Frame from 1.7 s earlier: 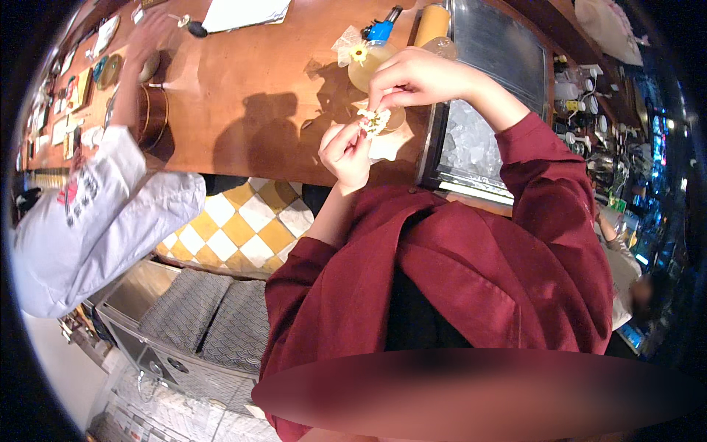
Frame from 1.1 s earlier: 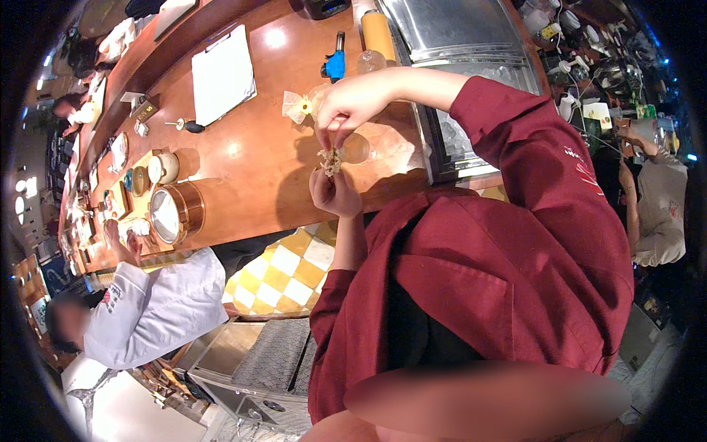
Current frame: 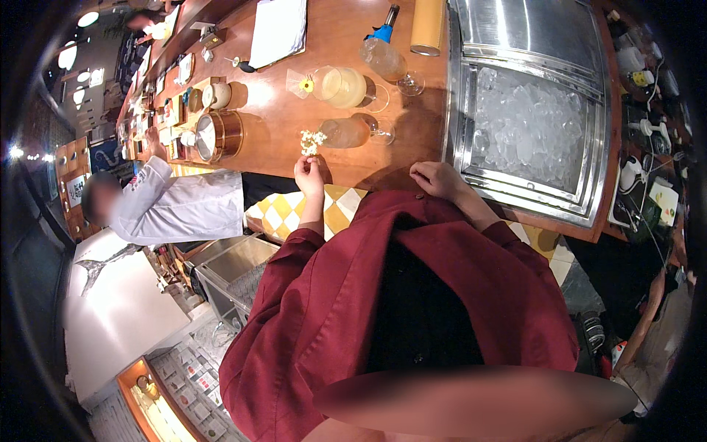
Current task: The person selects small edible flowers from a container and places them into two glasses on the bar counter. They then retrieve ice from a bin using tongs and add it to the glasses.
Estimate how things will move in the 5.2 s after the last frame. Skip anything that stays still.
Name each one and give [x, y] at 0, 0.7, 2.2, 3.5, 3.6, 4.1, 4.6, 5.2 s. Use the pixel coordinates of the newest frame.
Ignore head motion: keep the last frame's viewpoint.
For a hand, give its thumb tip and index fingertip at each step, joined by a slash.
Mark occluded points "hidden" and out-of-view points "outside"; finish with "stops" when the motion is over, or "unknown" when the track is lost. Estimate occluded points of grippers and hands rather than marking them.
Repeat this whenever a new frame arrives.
left hand: [311, 159]/[309, 154] [342, 139]/[333, 129] [360, 110]/[356, 103] [541, 206]/[532, 170] [538, 204]/[528, 170] [520, 196]/[515, 163] [533, 203]/[534, 168] [545, 235]/[555, 224]
right hand: [415, 177]/[415, 174] [420, 173]/[423, 170] [484, 311]/[485, 309] [607, 203]/[607, 187] [605, 205]/[605, 188] [611, 203]/[609, 190] [612, 198]/[612, 196] [563, 259]/[565, 254]

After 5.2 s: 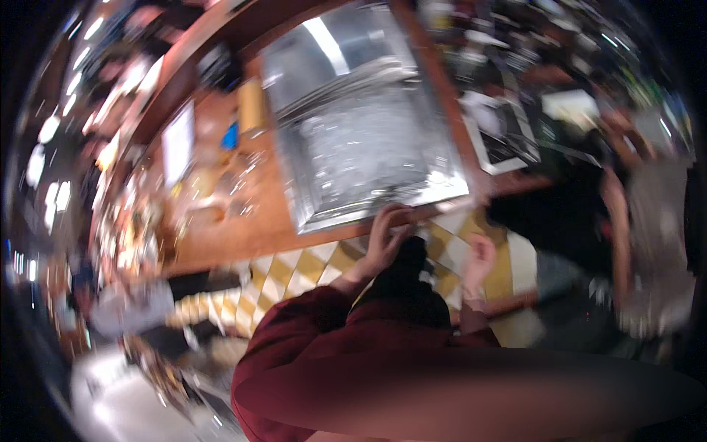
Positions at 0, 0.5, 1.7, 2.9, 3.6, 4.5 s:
long metal tongs: hidden hidden [489, 249] [174, 209] [171, 209] [522, 149]
left hand: [407, 226]/[410, 211] [384, 199]/[391, 203] [322, 259]/[329, 262] [264, 203]/[258, 199] [266, 205]/[262, 203] [267, 204]/[264, 203]
right hand: [474, 242]/[474, 237] [476, 203]/[477, 192] [491, 269]/[475, 269] [180, 199]/[175, 194] [183, 210]/[176, 204] [541, 156]/[544, 155]

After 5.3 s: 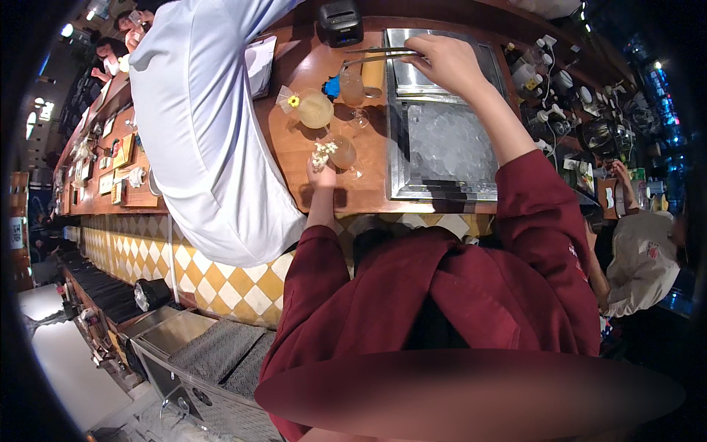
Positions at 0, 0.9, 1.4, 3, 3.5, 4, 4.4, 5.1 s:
long metal tongs: [383, 53] [365, 65] [435, 61] [365, 68] [376, 69] [380, 64] [367, 72] [375, 65]
left hand: [328, 156]/[323, 154] [332, 135]/[331, 142] [326, 158]/[329, 160] [320, 146]/[316, 139] [321, 147]/[317, 139] [320, 146]/[315, 138] [320, 146]/[315, 138] [310, 141]/[319, 148]
right hand: [409, 58]/[412, 48] [392, 61]/[397, 54] [464, 81]/[473, 75] [388, 70]/[395, 65] [393, 67]/[405, 60] [401, 64]/[413, 56] [390, 77]/[393, 70] [399, 78]/[404, 75]

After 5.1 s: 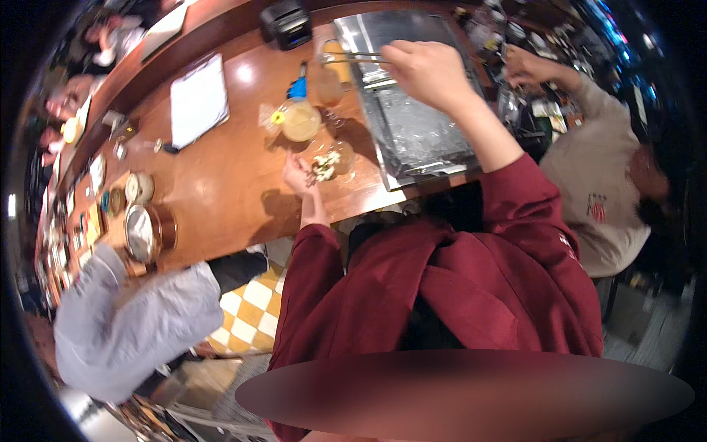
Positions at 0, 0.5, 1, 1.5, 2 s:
long metal tongs: [358, 57] [533, 134] [527, 107] [521, 107] hidden
left hand: [286, 155]/[297, 159] [304, 181]/[311, 183] [299, 186]/[298, 181] [283, 176]/[273, 166] [339, 220]/[339, 211]
right hand: [386, 67]/[391, 62] [539, 151]/[544, 150] [533, 118]/[532, 120] [523, 128]/[522, 125] [519, 125]/[523, 126]

